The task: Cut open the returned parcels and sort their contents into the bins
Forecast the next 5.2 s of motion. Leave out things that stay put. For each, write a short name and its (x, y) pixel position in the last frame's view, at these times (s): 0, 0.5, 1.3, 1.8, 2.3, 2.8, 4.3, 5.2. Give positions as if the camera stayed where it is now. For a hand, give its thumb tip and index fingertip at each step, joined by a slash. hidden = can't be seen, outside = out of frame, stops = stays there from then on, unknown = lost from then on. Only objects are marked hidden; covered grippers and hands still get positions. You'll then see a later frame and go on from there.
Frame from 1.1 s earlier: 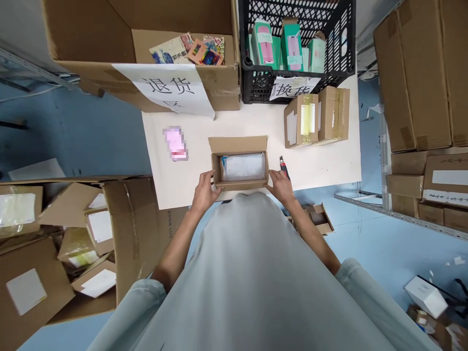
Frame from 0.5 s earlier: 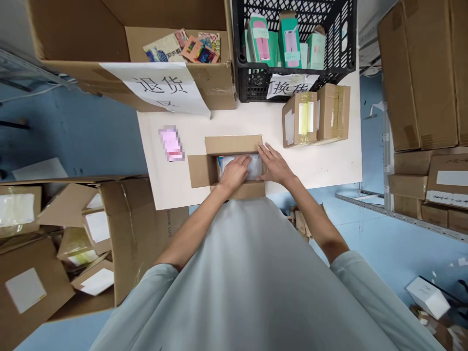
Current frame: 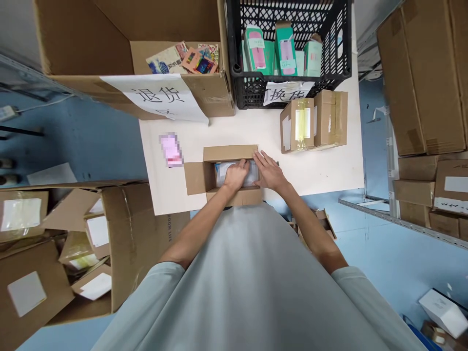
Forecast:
small open cardboard box: (232, 175) (233, 174) (232, 174) (232, 174) (242, 178) (239, 167) (202, 222) (202, 222)
blue children's book: (219, 173) (219, 173) (219, 173) (222, 169) (232, 176) (230, 167) (217, 143) (214, 145)
left hand: (244, 169)/(248, 164) (238, 174)/(240, 171) (226, 180)/(219, 169) (223, 172)/(223, 165) (228, 174)/(230, 170) (223, 162)/(225, 158) (217, 183)/(213, 162) (224, 168)/(221, 154)
right hand: (254, 183)/(250, 153) (255, 182)/(251, 154) (257, 177)/(255, 155) (254, 177)/(255, 157) (265, 165)/(265, 151) (263, 148)/(261, 139) (240, 133)/(241, 131) (212, 162)/(225, 135)

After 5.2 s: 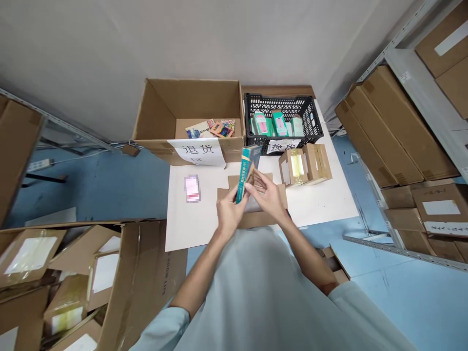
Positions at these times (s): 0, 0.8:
blue children's book: (246, 175) (257, 184)
right hand: (247, 184)/(251, 170) (268, 182)/(263, 177)

